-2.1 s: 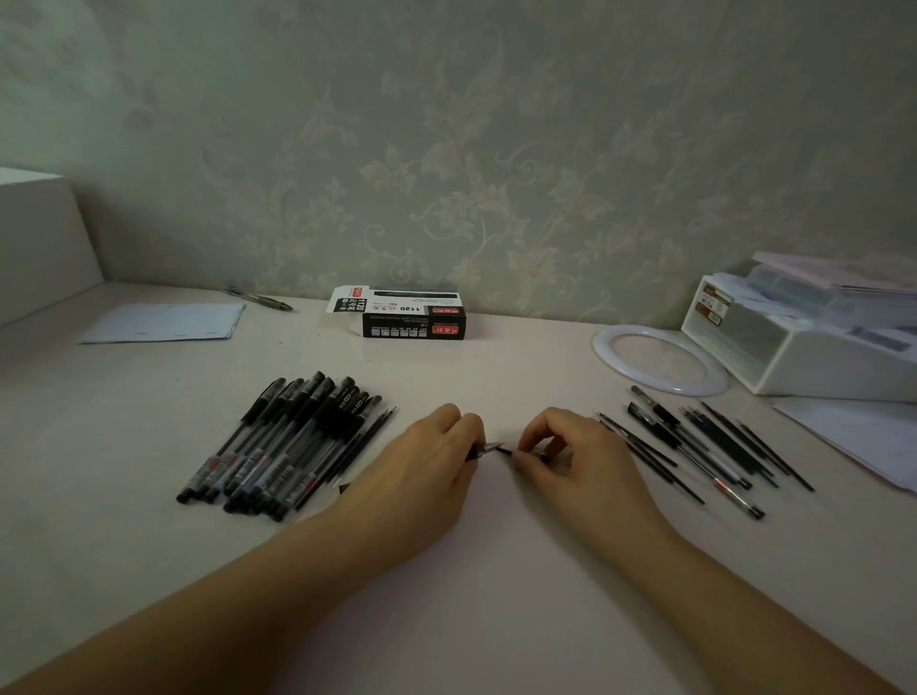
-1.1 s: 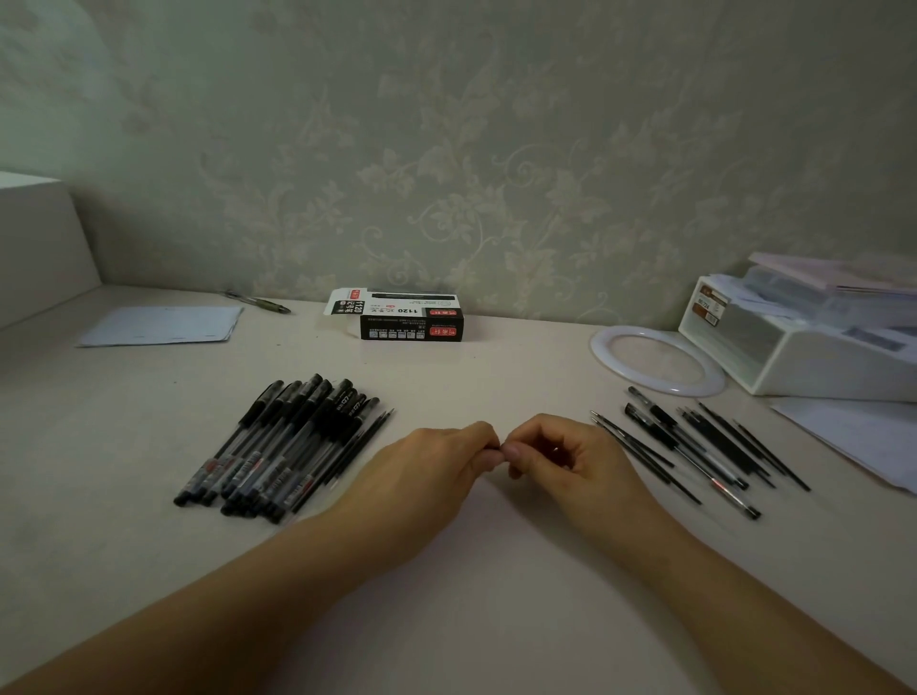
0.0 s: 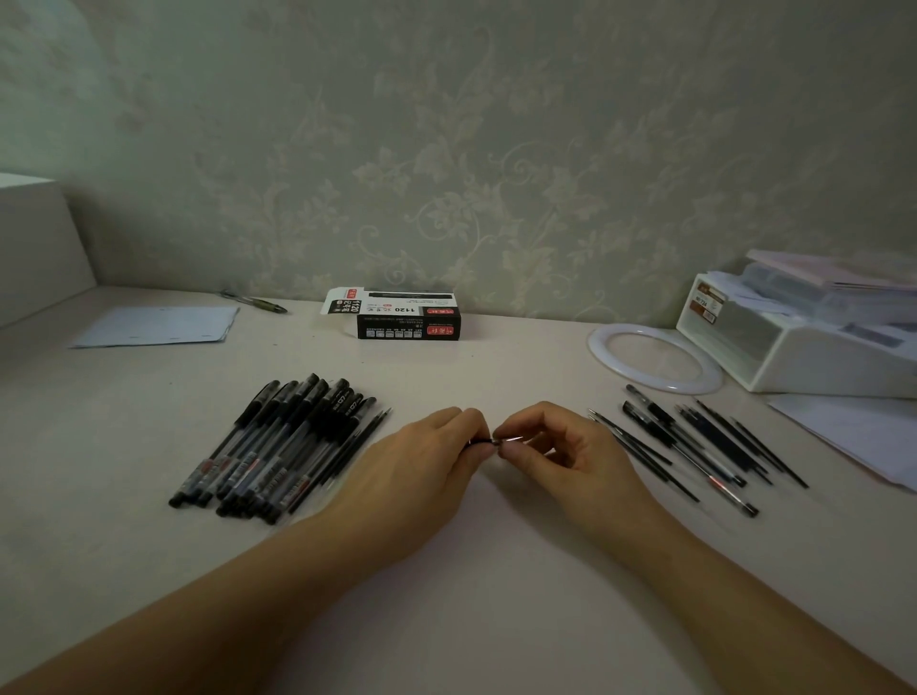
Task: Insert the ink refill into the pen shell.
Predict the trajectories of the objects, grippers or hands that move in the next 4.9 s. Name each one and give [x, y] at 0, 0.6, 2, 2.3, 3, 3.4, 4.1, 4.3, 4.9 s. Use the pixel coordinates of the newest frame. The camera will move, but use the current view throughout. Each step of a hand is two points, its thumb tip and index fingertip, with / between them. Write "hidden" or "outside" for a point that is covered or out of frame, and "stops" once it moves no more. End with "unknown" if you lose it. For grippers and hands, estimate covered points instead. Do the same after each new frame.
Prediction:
clear pen barrel with black grip: [473, 443] [471, 443] [473, 429] [474, 434] [479, 429] [479, 428] [463, 436] [422, 404] [388, 409]
pen cap with black clip: hidden hidden [503, 448] [508, 430] [524, 442] stops
silver pen tip cone: [507, 440] [507, 440] hidden hidden [507, 460] stops
black ink refill: hidden hidden [489, 425] [492, 430] [529, 412] [568, 395] [617, 426] hidden hidden
left hand: [492, 444]/[485, 451] [491, 445]/[483, 454] [474, 428]/[487, 418] [479, 433]/[493, 420] [489, 430]/[511, 416] [485, 428]/[502, 417] [480, 432]/[486, 417] [437, 416]/[426, 391] [388, 412]/[371, 407]
right hand: [500, 448]/[495, 441] [498, 446]/[495, 433] [511, 456]/[502, 452] [503, 458]/[494, 451] [560, 388]/[550, 403] [591, 379]/[569, 376] [607, 421]/[605, 415] [599, 413]/[600, 397] [569, 420]/[558, 403]

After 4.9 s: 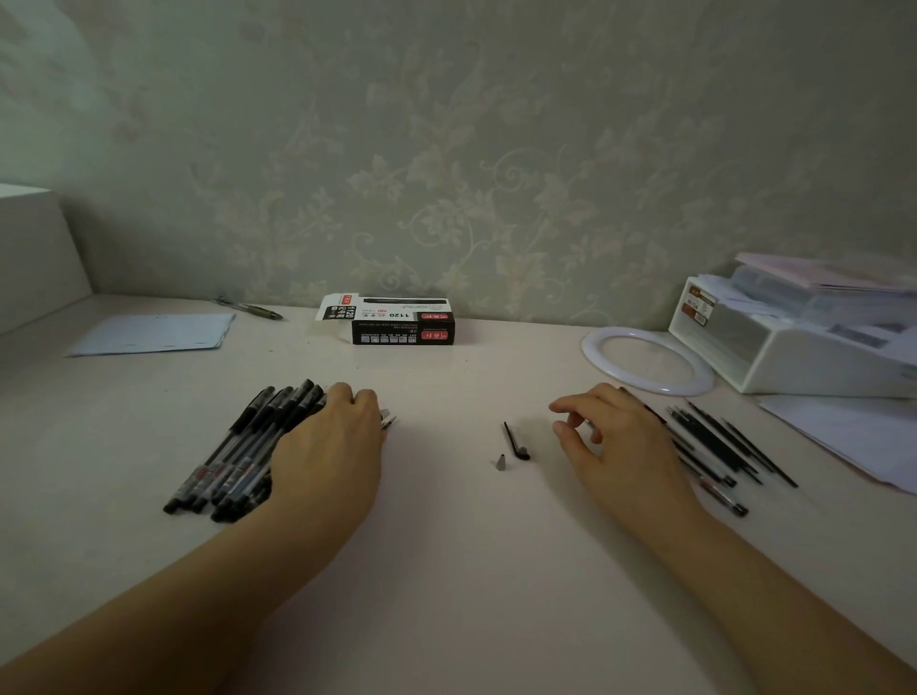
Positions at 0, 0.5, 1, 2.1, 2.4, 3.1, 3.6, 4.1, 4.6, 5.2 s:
clear pen barrel with black grip: [383, 414] [384, 416] [458, 393] [469, 446] [466, 437] [461, 433] stops
black ink refill: hidden [387, 423] hidden [548, 410] [551, 412] [558, 406] [558, 406] [555, 408] [555, 407] [487, 417]
left hand: [382, 417]/[365, 412] [366, 423]/[351, 405] [454, 396]/[435, 407] [489, 451]/[463, 455] [484, 443]/[458, 450] [480, 440]/[451, 447] [478, 439]/[450, 450] [483, 442]/[468, 444] [485, 441]/[469, 449] [483, 436]/[472, 441]
right hand: [561, 422]/[550, 406] [552, 426]/[542, 414] [524, 423]/[516, 408] [574, 380]/[537, 403] [583, 376]/[548, 401] [594, 372]/[556, 397] [591, 371]/[556, 397] [590, 371]/[552, 397] [589, 374]/[554, 398] [489, 460]/[493, 433]

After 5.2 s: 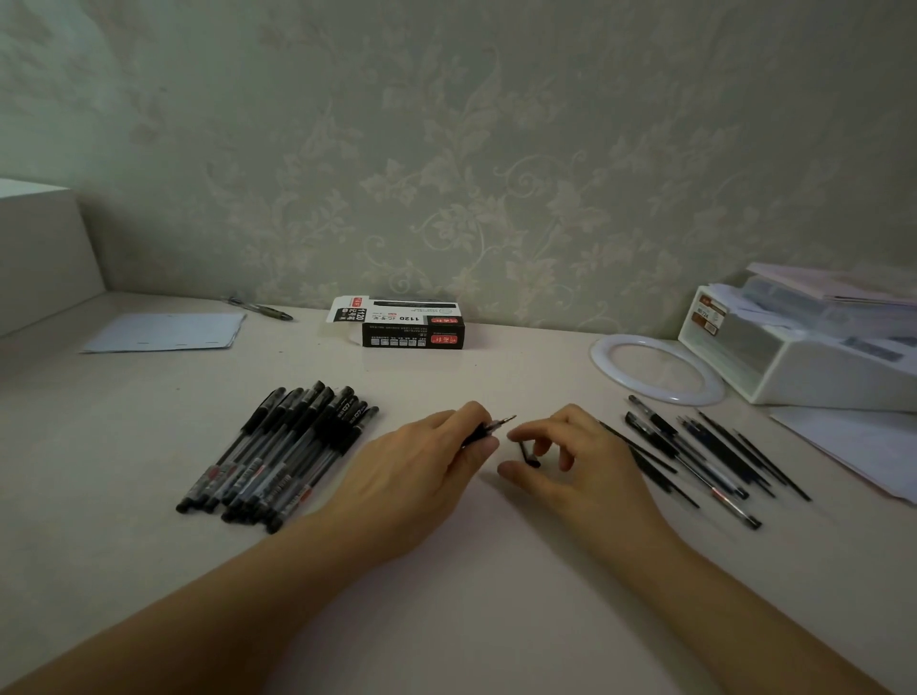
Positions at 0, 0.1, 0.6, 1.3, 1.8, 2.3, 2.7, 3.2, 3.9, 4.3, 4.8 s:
clear pen barrel with black grip: [474, 434] [463, 450] [488, 446] [473, 441] [435, 416] [457, 444] [459, 445] [476, 448] [473, 450] [474, 449] [487, 451]
silver pen tip cone: [511, 469] [511, 469] [527, 434] [526, 422] [532, 418] [538, 420] [520, 431] [516, 447] stops
black ink refill: [500, 423] [502, 426] [510, 445] [505, 435] [486, 395] [505, 430] [506, 434] [503, 447] hidden hidden hidden
left hand: [496, 442]/[484, 446] [497, 443]/[491, 441] [495, 451]/[509, 437] [493, 440]/[502, 433] [464, 407]/[480, 403] [484, 436]/[506, 425] [486, 438]/[505, 429] [490, 452]/[497, 442] [496, 451]/[504, 445] [497, 454]/[505, 446] [497, 453]/[512, 442]
right hand: [500, 466]/[504, 439] [497, 471]/[499, 448] [531, 431]/[525, 428] [536, 424]/[528, 417] [531, 426]/[530, 413] [534, 427]/[532, 414] [521, 442]/[518, 427] [511, 455]/[506, 440] [511, 440]/[510, 454] [506, 446]/[505, 459] [512, 446]/[514, 469]

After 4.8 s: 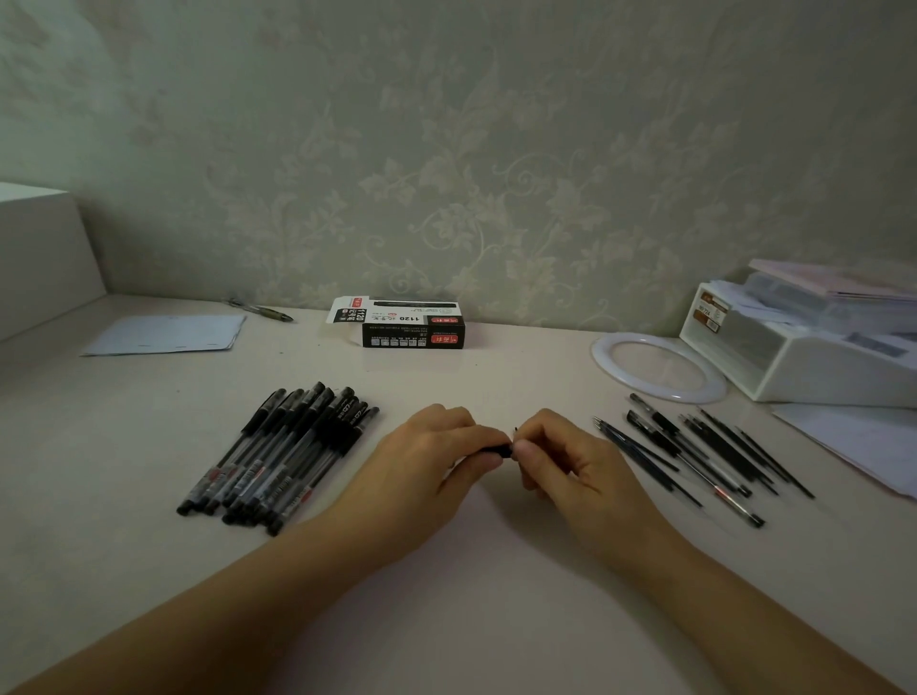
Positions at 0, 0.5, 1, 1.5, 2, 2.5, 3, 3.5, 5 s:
clear pen barrel with black grip: [487, 451] [480, 430] [456, 422] [479, 419] [483, 419] [358, 377] [370, 395] [340, 440] [340, 440]
pen cap with black clip: [528, 452] [528, 452] [527, 443] [501, 455] [498, 447] [377, 379] [375, 400] stops
silver pen tip cone: [513, 450] [511, 433] [486, 437] hidden hidden hidden hidden hidden hidden
black ink refill: hidden hidden hidden hidden hidden [376, 512] [376, 512] [419, 468] hidden
black ink refill: [438, 466] [438, 466] [438, 466] [438, 466] [438, 466] [438, 466] [438, 466] [446, 449] [369, 452]
clear pen barrel with black grip: [698, 471] [698, 471] [698, 471] [698, 471] [698, 471] [698, 471] [698, 471] [658, 437] [481, 417]
pen cap with black clip: [640, 423] [640, 423] [640, 423] [640, 423] [640, 423] [640, 423] [640, 423] [636, 422] [505, 414]
left hand: [498, 453]/[513, 442] [487, 439]/[499, 428] [464, 436]/[479, 428] [490, 444]/[504, 438] [485, 439]/[495, 438] [360, 379]/[364, 372] [384, 396]/[375, 377] [457, 463]/[412, 442] [502, 418]/[494, 409]
right hand: [512, 446]/[515, 469] [536, 418]/[527, 428] [539, 449]/[540, 447] [517, 458]/[507, 448] [511, 452]/[503, 435] [528, 430]/[524, 415] [536, 428]/[530, 414] [650, 427]/[662, 435] [506, 398]/[491, 402]

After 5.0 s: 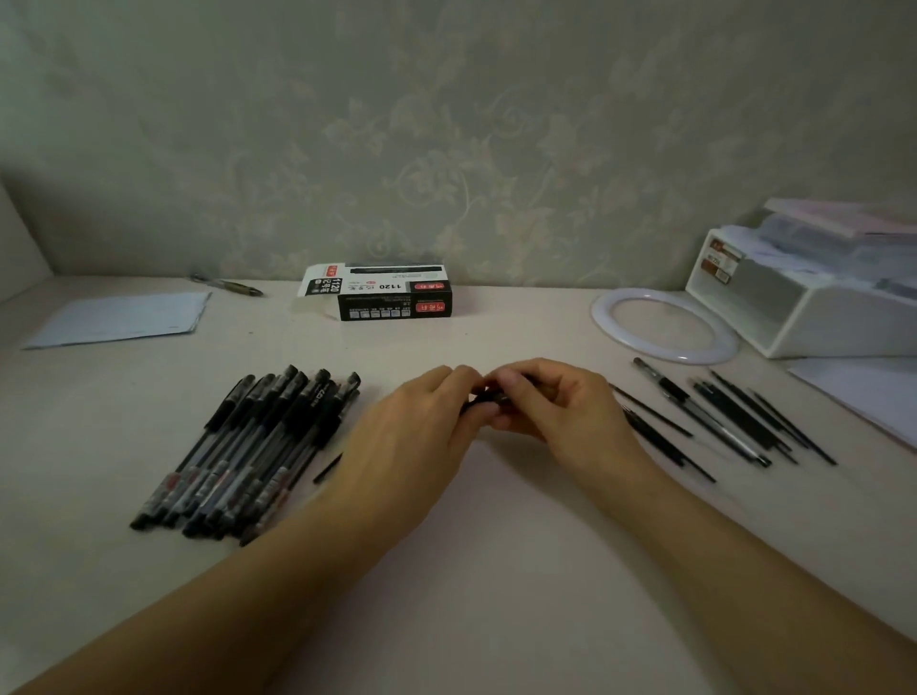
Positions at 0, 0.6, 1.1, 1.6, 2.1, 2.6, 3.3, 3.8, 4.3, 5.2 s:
black ink refill: [328, 469] [323, 476] [358, 432] [391, 390] stops
pen cap with black clip: [497, 394] [490, 399] [523, 383] [516, 392] [509, 401] [501, 411] stops
silver pen tip cone: hidden hidden [478, 382] [495, 409] hidden hidden [490, 389] [493, 388] hidden hidden
left hand: [494, 400]/[485, 389] [492, 406]/[486, 406] [465, 392]/[459, 394] [489, 408]/[481, 396] [487, 405]/[477, 413] [488, 402]/[476, 420] [478, 396]/[469, 404] [479, 395]/[474, 404] [480, 395]/[475, 405] [466, 388]/[481, 364]
right hand: [498, 376]/[482, 380] [492, 376]/[504, 402] [510, 380]/[509, 377] [487, 377]/[487, 403] [484, 384]/[489, 413] [488, 385]/[491, 408] [492, 385]/[483, 388] [489, 376]/[488, 375] [492, 377]/[494, 386] [466, 425]/[471, 414]

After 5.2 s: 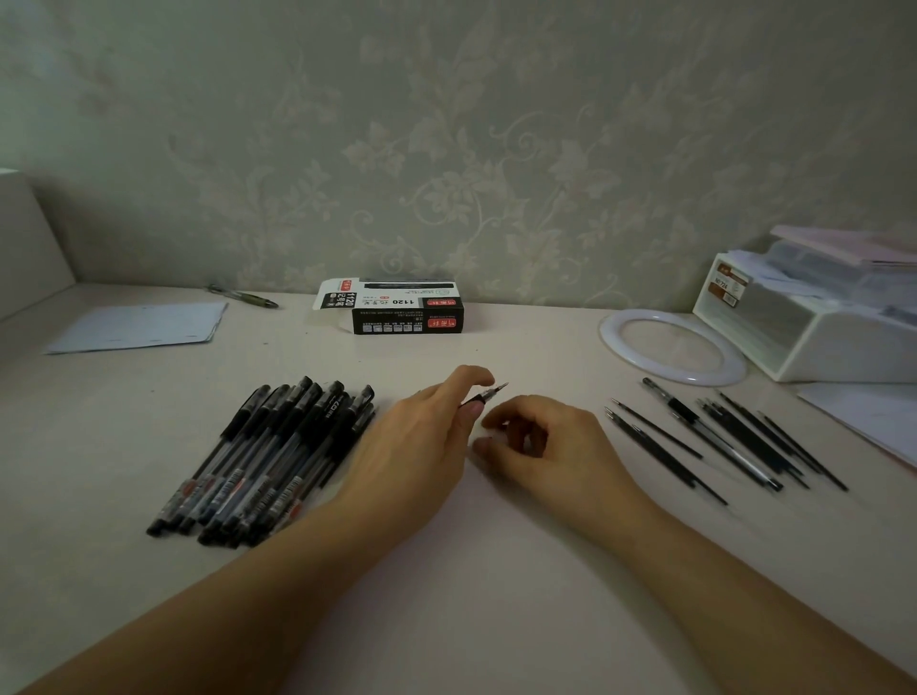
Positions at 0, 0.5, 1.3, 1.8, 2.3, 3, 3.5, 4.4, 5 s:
black ink refill: [406, 403] [406, 403] hidden hidden [430, 411] [561, 379] [559, 381] [557, 381] [493, 380]
clear pen barrel with black grip: [474, 401] [481, 407] [453, 391] [414, 390] [421, 401] [473, 397] [474, 400] [477, 405] [467, 395]
black ink refill: [494, 391] [528, 378] [577, 408] stops
left hand: [480, 402]/[494, 379] [489, 412]/[499, 387] [463, 396]/[458, 383] [438, 404]/[402, 394] [408, 412]/[400, 412] [484, 397]/[485, 385] [486, 398]/[496, 388] [487, 405]/[503, 389] [480, 396]/[494, 373]
right hand: [478, 440]/[483, 429] [553, 361]/[539, 364] [584, 402]/[575, 396] [553, 396]/[544, 374] [545, 397]/[534, 377] [608, 350]/[575, 371] [605, 351]/[576, 372] [604, 349]/[571, 372] [471, 453]/[471, 437]

